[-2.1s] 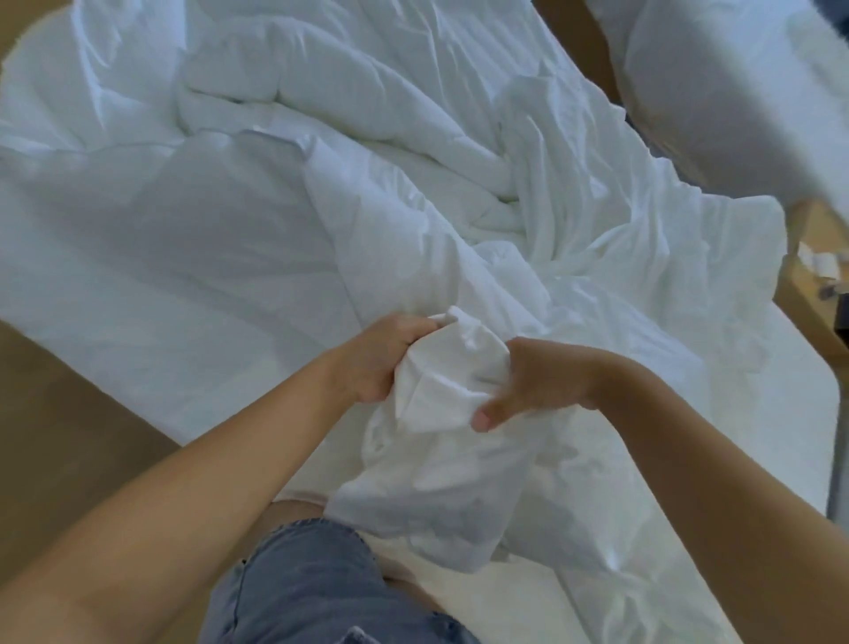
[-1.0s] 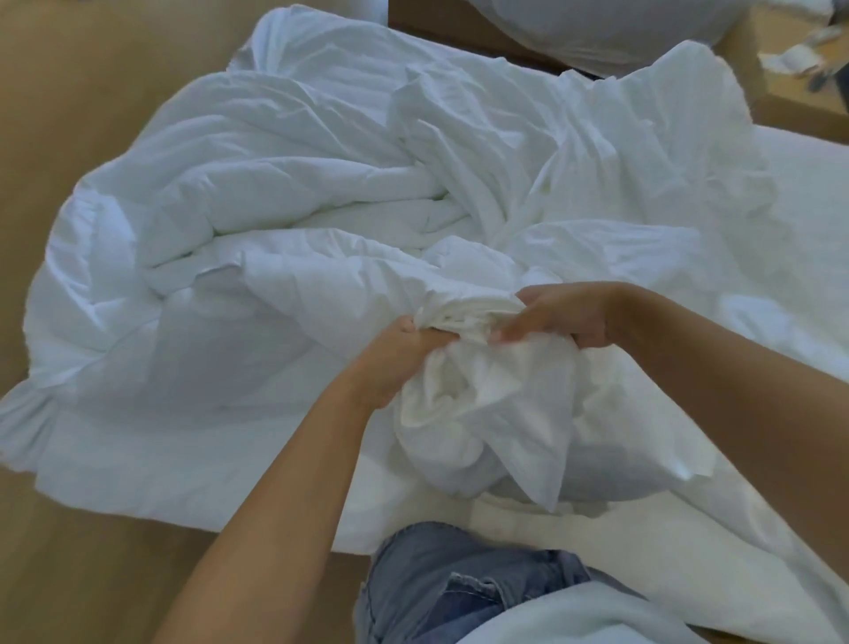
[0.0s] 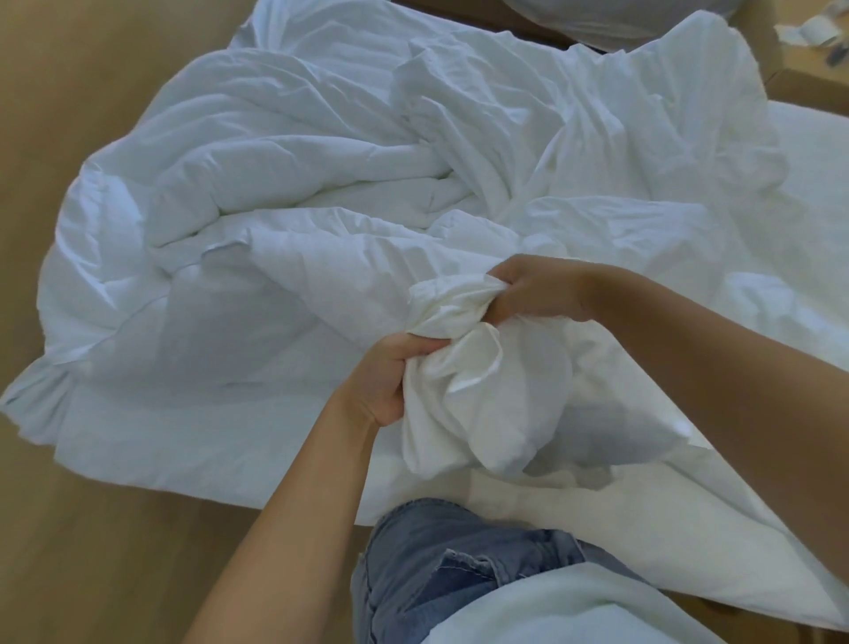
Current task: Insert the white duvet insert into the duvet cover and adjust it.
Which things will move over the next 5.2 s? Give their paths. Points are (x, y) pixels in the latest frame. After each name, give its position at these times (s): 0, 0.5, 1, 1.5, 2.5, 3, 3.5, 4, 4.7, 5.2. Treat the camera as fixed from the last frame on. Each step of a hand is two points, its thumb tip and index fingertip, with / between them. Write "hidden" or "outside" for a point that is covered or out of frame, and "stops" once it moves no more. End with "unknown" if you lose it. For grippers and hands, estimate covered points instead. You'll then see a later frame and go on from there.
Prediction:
white padded duvet insert: (252, 226) (240, 243) (249, 269) (253, 255) (252, 268) (265, 252) (268, 246) (281, 254) (289, 258) (288, 250)
white duvet cover: (590, 239) (603, 309) (616, 350) (647, 340) (659, 337) (670, 331) (659, 323) (674, 339) (684, 352) (678, 339)
left hand: (453, 341)/(478, 328) (465, 434)/(476, 412) (444, 416)/(442, 409) (412, 282)/(436, 279) (518, 381)/(542, 390) (509, 401)/(531, 410) (501, 391)/(508, 399) (510, 414)/(510, 403) (524, 464)/(529, 450) (518, 399)/(522, 395)
right hand: (478, 327)/(483, 321) (440, 393)/(463, 387) (491, 440)/(493, 431) (516, 440)/(523, 423) (480, 422)/(526, 385) (524, 401)/(524, 408) (533, 427)/(524, 408) (509, 433)/(561, 425) (483, 449)/(500, 476) (532, 418)/(527, 414)

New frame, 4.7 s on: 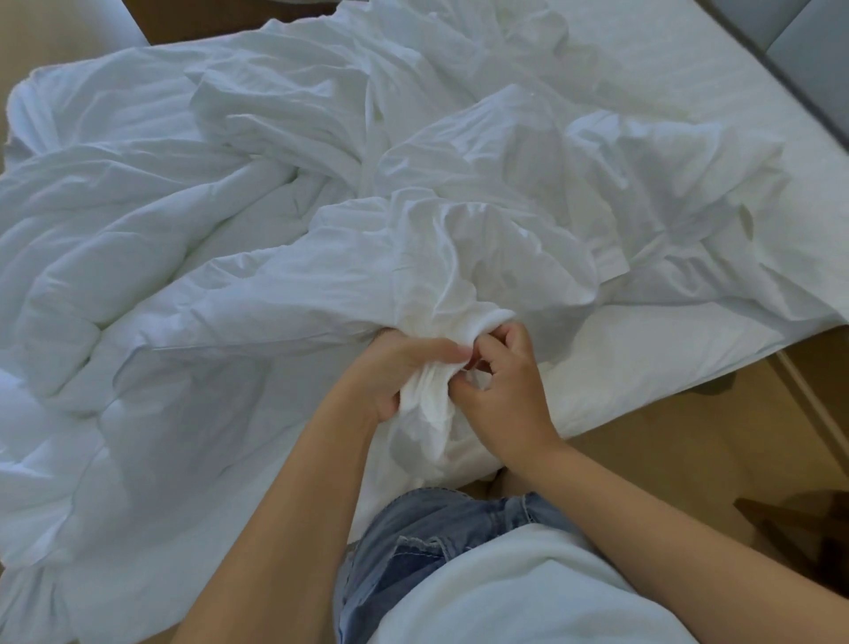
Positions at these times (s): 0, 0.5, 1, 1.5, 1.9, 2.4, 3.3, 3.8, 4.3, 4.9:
white padded duvet insert: (166, 305) (164, 302) (153, 294) (156, 293) (160, 293) (112, 302) (109, 465) (22, 596) (47, 360) (73, 375)
white duvet cover: (531, 193) (527, 188) (514, 182) (509, 181) (512, 181) (487, 198) (503, 437) (443, 535) (325, 367) (295, 405)
left hand: (473, 354)/(473, 344) (443, 310)/(446, 307) (427, 328)/(445, 330) (452, 333)/(448, 331) (438, 331)/(443, 331) (359, 312)/(343, 314) (323, 478)/(328, 470) outside (94, 527)/(79, 478) (60, 571)/(70, 552)
right hand: (440, 366)/(460, 375) (464, 319)/(460, 319) (456, 302)/(461, 302) (448, 297)/(452, 285) (436, 322)/(429, 330) (483, 281)/(481, 272) outside outside (85, 586)/(125, 573) (123, 567)/(165, 551)

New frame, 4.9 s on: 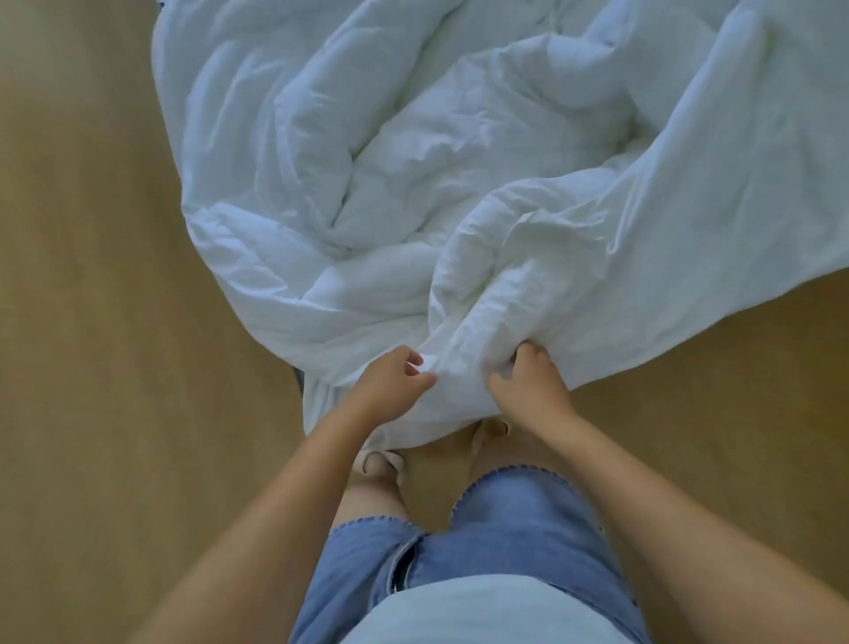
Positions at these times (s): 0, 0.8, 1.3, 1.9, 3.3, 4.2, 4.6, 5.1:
white padded duvet insert: (398, 186) (316, 212) (247, 99) outside outside outside outside outside
white duvet cover: (703, 186) outside outside outside outside outside outside outside
left hand: (435, 371)/(420, 360) (246, 258)/(232, 261) (172, 76)/(175, 82) outside outside outside outside outside
right hand: (488, 368)/(507, 359) (269, 307)/(298, 260) (188, 109)/(184, 102) outside outside outside outside outside

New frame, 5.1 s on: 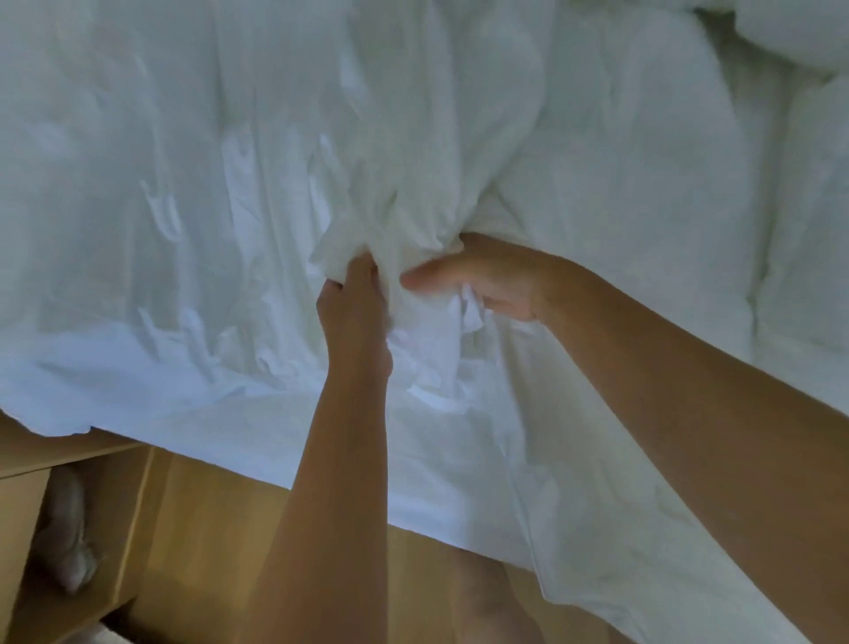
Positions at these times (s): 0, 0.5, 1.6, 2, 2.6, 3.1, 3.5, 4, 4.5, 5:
white padded duvet insert: (690, 266) (590, 222) (692, 188) outside (806, 41) outside outside outside hidden hidden
white duvet cover: (305, 199) (366, 201) (362, 161) (357, 105) (331, 122) (360, 106) (333, 116) (333, 89) (327, 80) (328, 94)
left hand: (370, 260)/(383, 264) (365, 241)/(344, 268) (379, 272)/(399, 250) outside (311, 223)/(365, 143) outside (426, 223)/(394, 197) outside/(358, 10) outside (451, 123)/(451, 153)
right hand: (398, 290)/(392, 280) (398, 270)/(403, 260) (468, 236)/(444, 246) (471, 126)/(473, 143) (470, 163)/(454, 171) (447, 94)/(412, 84) (430, 31)/(383, 49) (392, 117)/(442, 61) (424, 23)/(425, 32) outside

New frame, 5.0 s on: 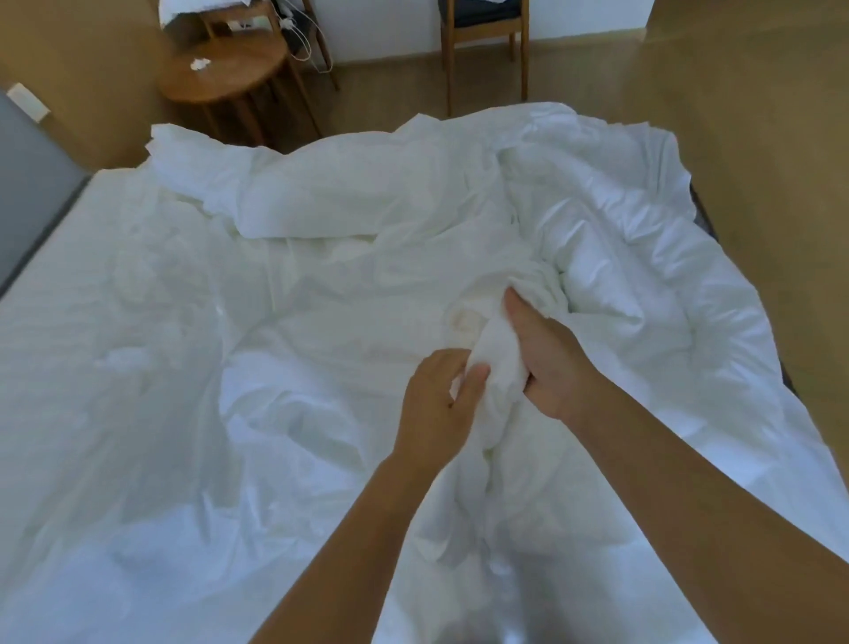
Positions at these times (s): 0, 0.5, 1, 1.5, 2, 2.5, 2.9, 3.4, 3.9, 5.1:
white padded duvet insert: (643, 325) (661, 338) stops
white duvet cover: (345, 312) (320, 337) (321, 342) (329, 338) (325, 324) (326, 321) (325, 318) (322, 312) (322, 320) (392, 324)
left hand: (481, 364)/(479, 373) (396, 267)/(389, 302) (383, 289)/(380, 313) (469, 309)/(465, 364) (441, 275)/(430, 291) (459, 258)/(446, 303) (441, 265)/(434, 308) (433, 265)/(438, 297) (430, 323)/(432, 358) (484, 441)/(470, 429)
right hand: (502, 283)/(476, 310) (470, 333)/(459, 316) (456, 451)/(446, 412) (462, 343)/(444, 334) (459, 352)/(432, 347) (450, 414)/(427, 398) (467, 378)/(448, 352) (452, 374)/(456, 366) (454, 409)/(438, 381) (499, 493)/(503, 464)

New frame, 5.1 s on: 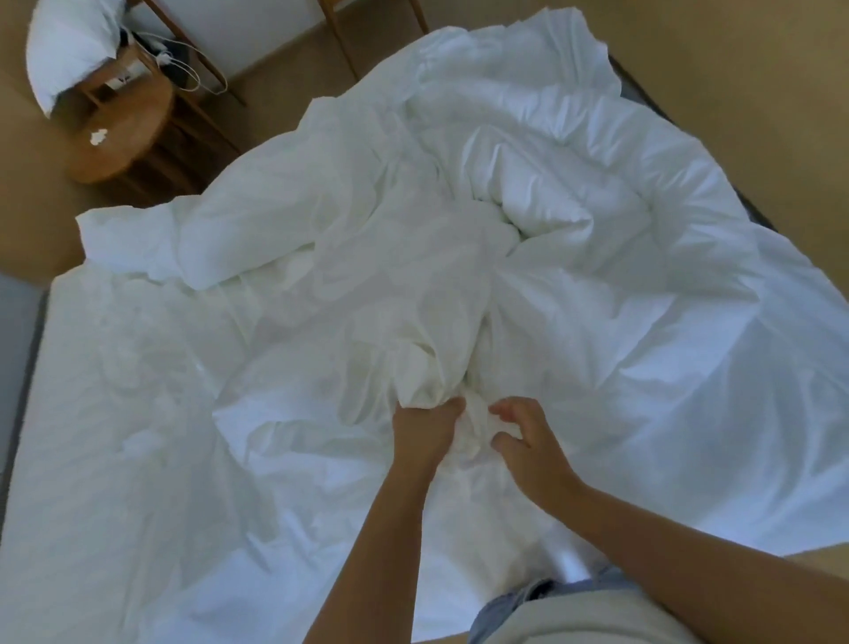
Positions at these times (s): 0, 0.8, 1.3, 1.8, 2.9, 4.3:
white padded duvet insert: (624, 292) (611, 269) (644, 245) (668, 277) (482, 255) (515, 233)
white duvet cover: (332, 325) (325, 307) (339, 292) (335, 316) (236, 379) (265, 365)
left hand: (460, 399)/(444, 392) (437, 372)/(421, 360) (507, 293)/(481, 264) (480, 284)/(471, 287) (396, 398)/(413, 387) (423, 335)/(426, 332)
right hand: (491, 440)/(486, 413) (462, 246)/(453, 259) (513, 248)/(519, 235) (554, 337)/(531, 327) (408, 385)/(396, 394) (410, 329)/(421, 341)

